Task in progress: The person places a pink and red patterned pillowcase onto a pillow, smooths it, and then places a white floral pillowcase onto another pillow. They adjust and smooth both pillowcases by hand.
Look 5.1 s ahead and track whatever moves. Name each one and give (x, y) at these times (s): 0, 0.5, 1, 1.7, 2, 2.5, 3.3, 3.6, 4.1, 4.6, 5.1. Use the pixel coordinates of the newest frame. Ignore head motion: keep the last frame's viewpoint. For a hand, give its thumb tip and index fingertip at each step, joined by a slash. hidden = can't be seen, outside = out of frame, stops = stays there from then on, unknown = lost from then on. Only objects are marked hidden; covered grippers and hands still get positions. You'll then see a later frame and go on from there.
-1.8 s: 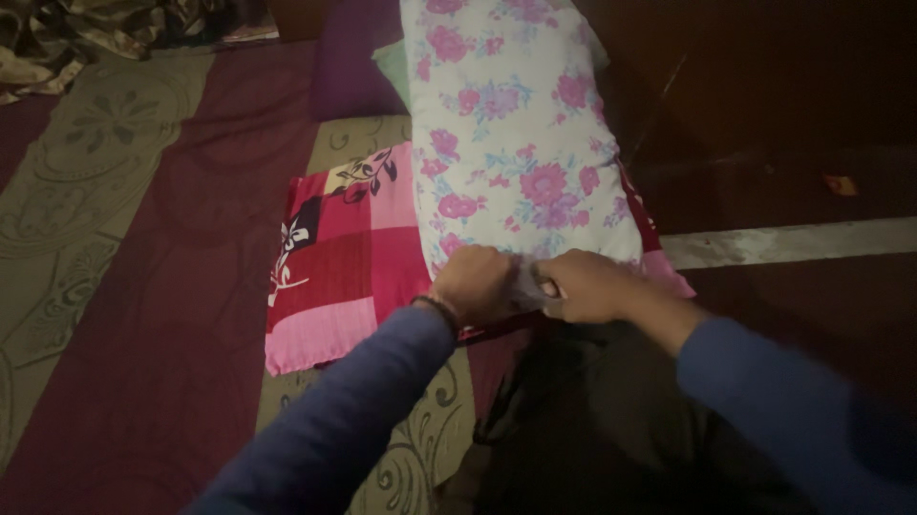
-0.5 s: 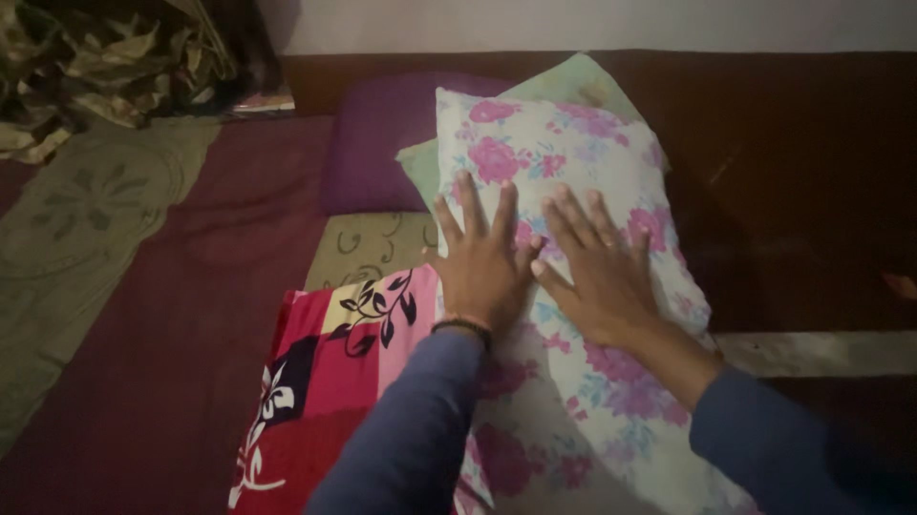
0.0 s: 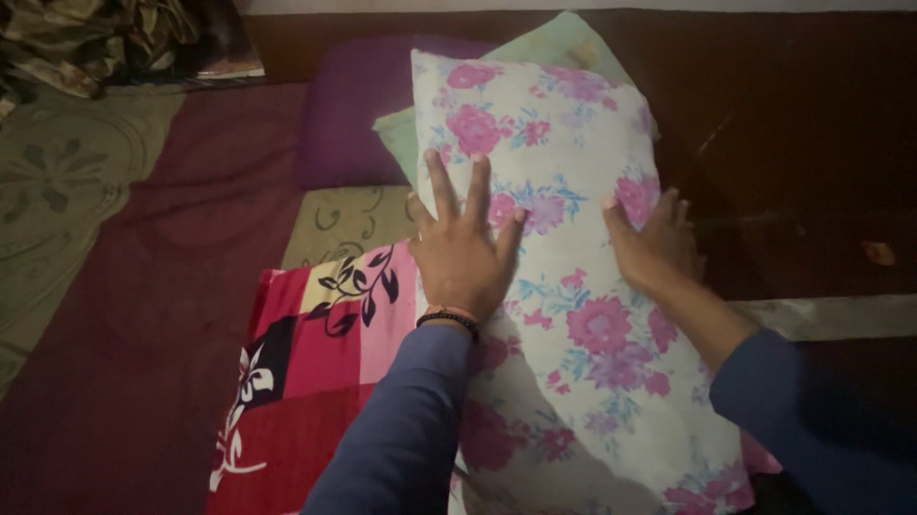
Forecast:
left hand: (521, 215)/(480, 157) (522, 220)/(484, 160) (521, 215)/(480, 158) (512, 221)/(478, 168) (512, 241)/(471, 193) (537, 250)/(520, 196) (542, 257)/(498, 200) (525, 276)/(491, 229) (509, 262)/(481, 253) (486, 290)/(482, 281) (498, 284)/(480, 265)
right hand: (607, 202)/(678, 187) (530, 238)/(560, 168) (603, 211)/(696, 156) (555, 235)/(615, 178) (581, 231)/(667, 195) (552, 265)/(581, 200) (599, 272)/(614, 192) (541, 296)/(542, 223) (576, 258)/(614, 198) (578, 275)/(607, 220) (526, 310)/(528, 236)

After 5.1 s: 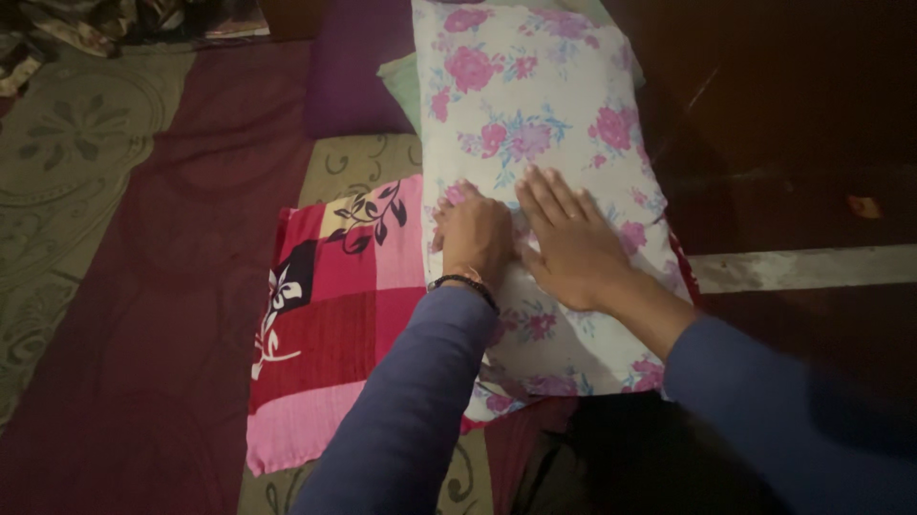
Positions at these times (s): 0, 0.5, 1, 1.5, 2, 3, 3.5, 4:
pillow in white floral pillowcase: (539, 180) (539, 180) (539, 180) (539, 180) (539, 180) (553, 208) (552, 189) (558, 190)
left hand: (495, 230)/(479, 213) (482, 233)/(464, 204) (501, 231)/(466, 200) (505, 233)/(461, 200) (477, 297)/(465, 260) (586, 391)/(567, 363) (543, 321)/(537, 310) (540, 284)/(535, 278)
right hand: (519, 248)/(522, 179) (586, 193)/(645, 124) (520, 227)/(517, 172) (546, 232)/(580, 180) (507, 387)/(498, 292) (579, 319)/(559, 299) (574, 325)/(541, 295) (578, 295)/(574, 275)

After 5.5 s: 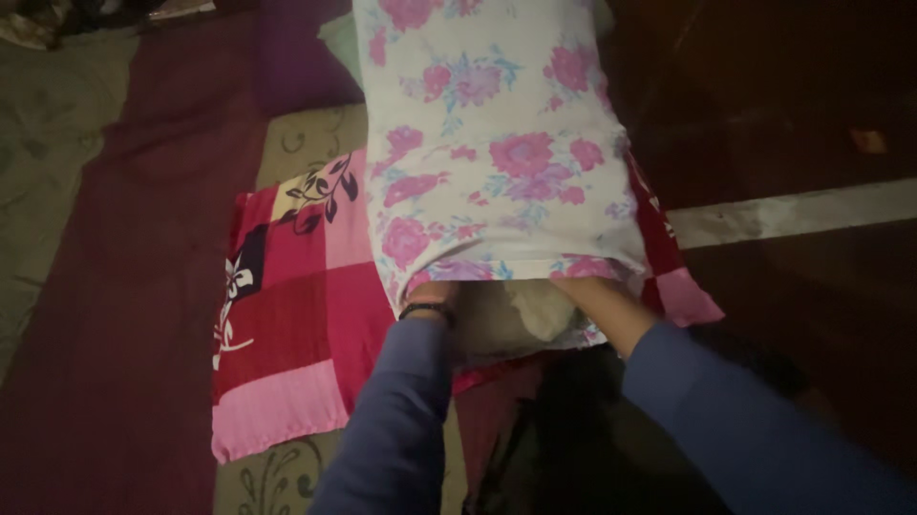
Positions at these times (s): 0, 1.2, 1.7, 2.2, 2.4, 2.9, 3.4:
pillow in white floral pillowcase: (491, 132) (504, 126) (506, 119) (504, 122) (507, 118) (505, 124) (487, 129)
left hand: (465, 263)/(455, 244) (490, 272)/(485, 251) (486, 281)/(478, 252) (485, 295)/(479, 279) (502, 279)/(497, 254) (509, 273)/(506, 240) (482, 295)/(488, 271)
right hand: (539, 255)/(538, 234) (567, 202)/(569, 181) (562, 230)/(564, 206) (549, 258)/(550, 229) (544, 261)/(544, 232) (586, 260)/(586, 231) (571, 283)/(574, 264)

